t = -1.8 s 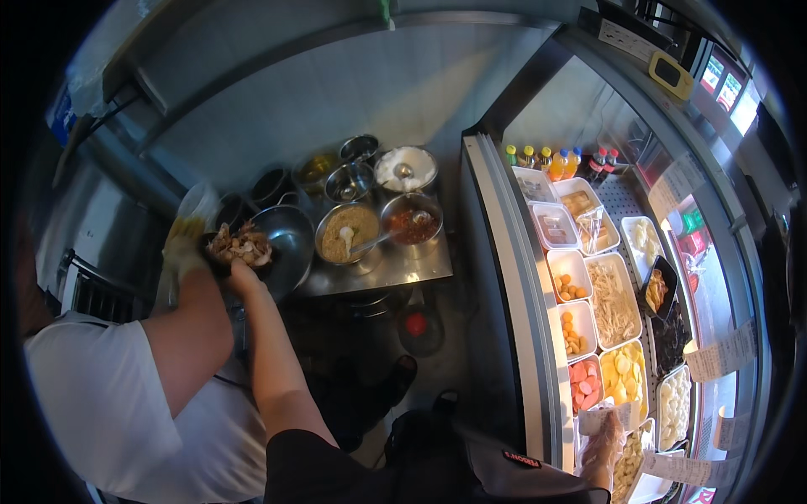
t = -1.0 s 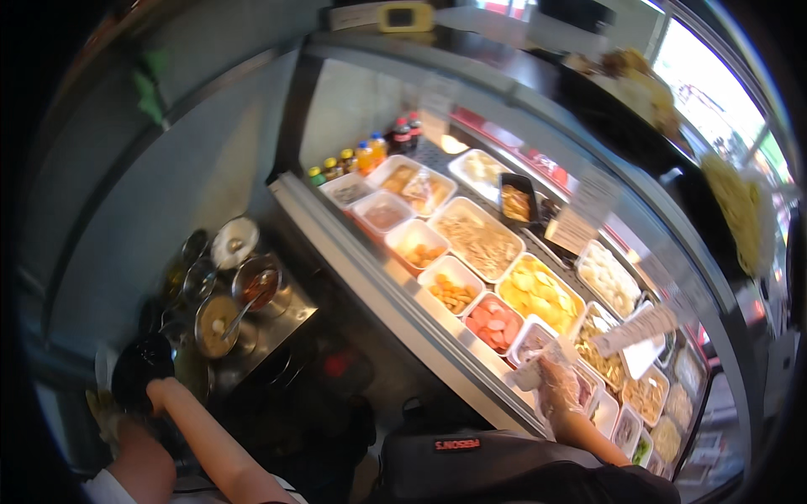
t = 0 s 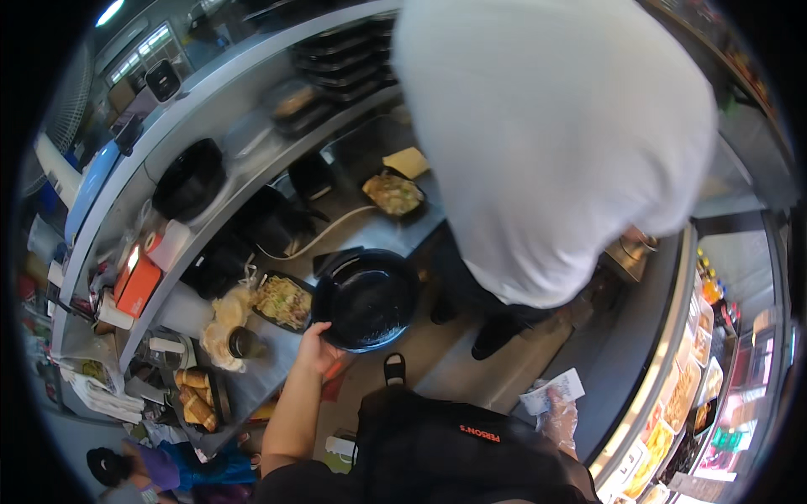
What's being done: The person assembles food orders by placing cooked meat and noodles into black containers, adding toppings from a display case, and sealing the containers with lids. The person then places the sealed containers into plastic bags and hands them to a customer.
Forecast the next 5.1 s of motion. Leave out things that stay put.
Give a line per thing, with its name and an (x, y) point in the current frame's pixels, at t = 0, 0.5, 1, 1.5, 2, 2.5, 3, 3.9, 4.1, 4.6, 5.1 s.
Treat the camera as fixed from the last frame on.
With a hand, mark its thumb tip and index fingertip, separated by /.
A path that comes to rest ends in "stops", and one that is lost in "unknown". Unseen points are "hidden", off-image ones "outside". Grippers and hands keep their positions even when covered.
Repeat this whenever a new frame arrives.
round black bowl: (366, 300) (348, 179) (367, 153) stops
white paper order slip: (552, 392) (440, 297) (429, 273) (407, 249) (399, 237) (346, 246) hidden hidden hidden hidden hidden
black smartphone: (335, 260) (335, 260) (335, 260) (341, 263) (265, 222) (236, 216) (247, 246) (204, 238) (204, 238) (201, 234) (199, 230)
white charging cable: (315, 237) (315, 237) (315, 237) (315, 237) (315, 237) (315, 237) (364, 205) (207, 162) (215, 164) (224, 167) (238, 171)
left hand: (330, 324)/(343, 316) (331, 200)/(336, 199) (357, 244)/(354, 225) (350, 286)/(348, 258) (274, 250)/(285, 212) (239, 249)/(238, 206) (253, 275)/(246, 236) (224, 267)/(199, 225) (225, 268)/(199, 225) (228, 265)/(201, 218) (228, 258)/(202, 213)
right hand: (551, 390)/(547, 387) (433, 299)/(444, 299) (423, 270)/(429, 275) (400, 247)/(406, 250) (394, 236)/(399, 235) (342, 235)/(356, 242) (416, 266)/(425, 256) (223, 212)/(222, 205) stops

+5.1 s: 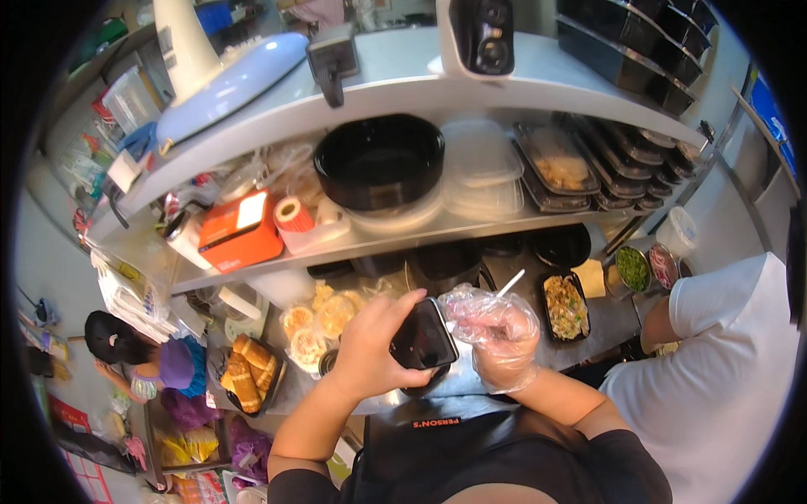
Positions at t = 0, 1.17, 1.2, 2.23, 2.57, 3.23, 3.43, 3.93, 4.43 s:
black smartphone: (421, 335) (440, 49) (443, 50) hidden hidden hidden hidden hidden hidden
white charging cable: (511, 282) (481, 190) (485, 191) (500, 197) (489, 196) (447, 259) stops
black container of noodles and salad: (434, 346) (434, 346) (434, 346) (434, 346) (434, 346) (434, 346) (434, 346) (434, 346) (396, 345)
black container of noodles and meat: (565, 307) (565, 307) (565, 307) (565, 307) (565, 307) (565, 307) (563, 307) (549, 327) (476, 354)
left hand: (426, 363)/(425, 292) (409, 59)/(445, 40) (408, 62)/(449, 41) (441, 53)/(446, 53) (442, 56)/(454, 54) unknown
right hand: (459, 324)/(466, 318) (596, 342)/(618, 329) (596, 343)/(617, 331) (487, 84)/(473, 71) (456, 70)/(454, 61) (592, 330)/(592, 334) (575, 331)/(569, 336) (563, 356)/(565, 359) (500, 386)/(506, 391)

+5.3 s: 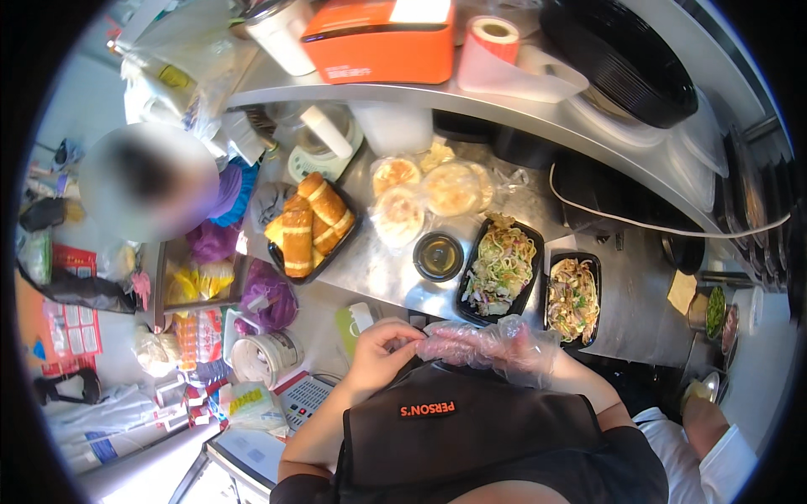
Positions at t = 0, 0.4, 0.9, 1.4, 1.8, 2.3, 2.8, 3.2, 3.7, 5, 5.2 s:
glass cup with green sleeve: (439, 256) (439, 256) (442, 259) (445, 262) (412, 251) (216, 68) (252, 50) (249, 48) stops
black tray of fried rolls: (310, 228) (310, 228) (310, 228) (310, 228) (310, 228) (310, 228) (310, 228) (310, 228) (324, 231) (166, 293) (147, 287)
left hand: (416, 346)/(419, 333) (386, 325)/(383, 322) (322, 206)/(320, 199) (438, 289)/(454, 233) (411, 277)/(418, 217) (218, 81)/(208, 42) (257, 51)/(250, 23) (259, 236)/(261, 244) (299, 258)/(302, 256) (185, 327)/(187, 317) (165, 315)/(166, 308)
right hand: (534, 318)/(435, 327) (483, 319)/(409, 318) (417, 333)/(401, 280) (541, 191)/(526, 187) (553, 175)/(560, 179) (554, 235)/(567, 226) (554, 284)/(571, 273) (498, 274)/(512, 254) (474, 219)/(474, 208) (307, 241)/(309, 239) (271, 224)/(273, 221)

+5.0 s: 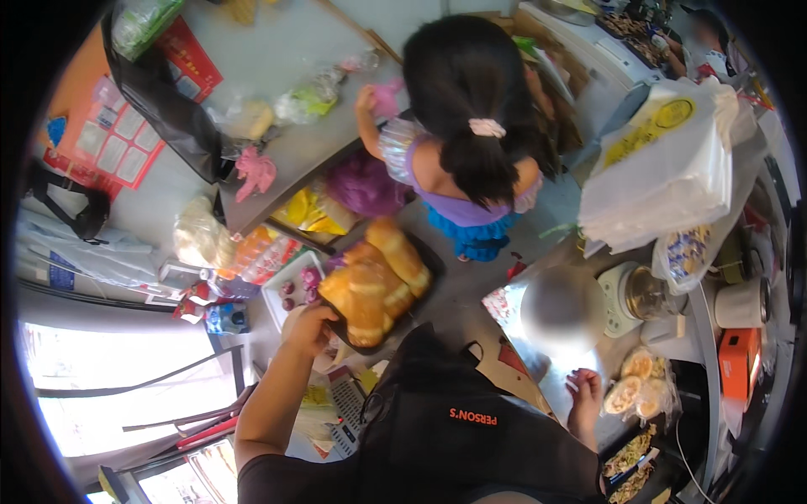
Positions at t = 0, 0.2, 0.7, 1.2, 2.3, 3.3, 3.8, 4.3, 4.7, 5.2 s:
black container of noodles and salad: (628, 454) (628, 454) (628, 454) (628, 454) (583, 435) (584, 372) (587, 375) stops
black tray of fried rolls: (376, 283) (306, 210) (287, 132) stops
clear plastic lid: hidden hidden hidden hidden (631, 387) (575, 368) (581, 372) (583, 372) (589, 381) (589, 378)
left hand: (336, 315)/(342, 298) (291, 253)/(295, 242) (300, 166)/(303, 166) (548, 342)/(563, 335) (633, 382)/(640, 382) (554, 329)/(549, 330) (565, 344)/(578, 331) (570, 373)/(599, 349) (671, 377)/(694, 372) (657, 419)/(661, 423)
right hand: (584, 378)/(583, 375) (583, 348)/(582, 344) (495, 364)/(504, 363) (575, 463)/(574, 458) (550, 462)/(552, 467) (596, 393)/(604, 390) (598, 390)/(612, 383) (557, 392)/(604, 362) (570, 415)/(596, 411) (581, 497)/(583, 500)

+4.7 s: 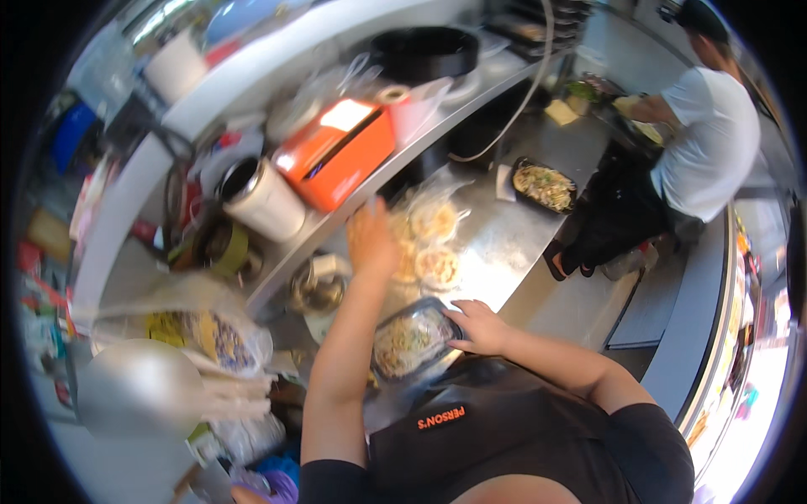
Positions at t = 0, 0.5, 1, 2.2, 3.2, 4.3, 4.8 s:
black container of noodles and meat: (545, 186) (545, 186) (549, 205) (500, 222) (497, 229) (495, 239) (495, 239)
clear plastic lid: hidden (439, 219) (498, 237) (496, 232) (496, 236) stops
left hand: (390, 234)/(378, 203) (423, 274)/(426, 268) (472, 264)/(463, 262) (457, 244)/(455, 254) (475, 254)/(466, 234) (359, 381)/(335, 382) (238, 406)/(237, 413)
right hand: (453, 345)/(447, 311) (565, 241)/(569, 232) (570, 235)/(571, 222) (516, 214)/(513, 200) (512, 222)/(507, 207) (431, 316)/(404, 297) (347, 373)/(335, 370)

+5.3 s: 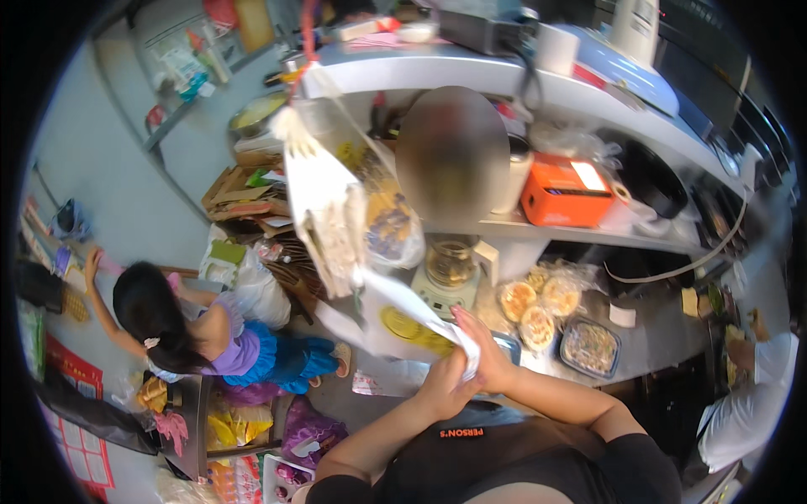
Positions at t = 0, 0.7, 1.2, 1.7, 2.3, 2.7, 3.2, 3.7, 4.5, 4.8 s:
black container of noodles and salad: (502, 349) (502, 349) (502, 349) (502, 349) (511, 375) (515, 393) (472, 359) (489, 334) (479, 342) (479, 342)
black container of noodles and meat: (589, 346) (589, 346) (589, 346) (589, 346) (589, 346) (589, 346) (589, 346) (589, 346) (589, 354) (614, 361)
clear plastic lid: (502, 348) (502, 348) (502, 348) (502, 348) (511, 374) (515, 393) (472, 358) (489, 334) (479, 342) (479, 342)
clear plastic lid: (589, 345) (589, 345) (589, 345) (589, 345) (589, 345) (589, 345) (589, 345) (589, 345) (589, 353) (614, 360)
white plastic bag with yellow logo: (410, 321) (573, 364) (560, 356) (480, 388) (414, 381) (486, 324) (470, 392) (496, 338) (485, 347) (479, 347)
left hand: (476, 373)/(467, 337) (538, 369)/(545, 356) (563, 377)/(562, 363) (429, 401)/(434, 360) (413, 388)/(410, 375) (463, 353)/(474, 352) (443, 396)/(441, 389) (449, 337)/(447, 319) (437, 368)/(433, 356) (431, 363)/(437, 361)
right hand: (453, 369)/(457, 319) (606, 352)/(609, 328) (554, 371)/(553, 361) (519, 370)/(511, 375) (529, 368)/(521, 351) (535, 381)/(508, 387) (505, 374)/(510, 361) (543, 291)/(539, 290) (601, 364)/(601, 365) (640, 368)/(632, 351)

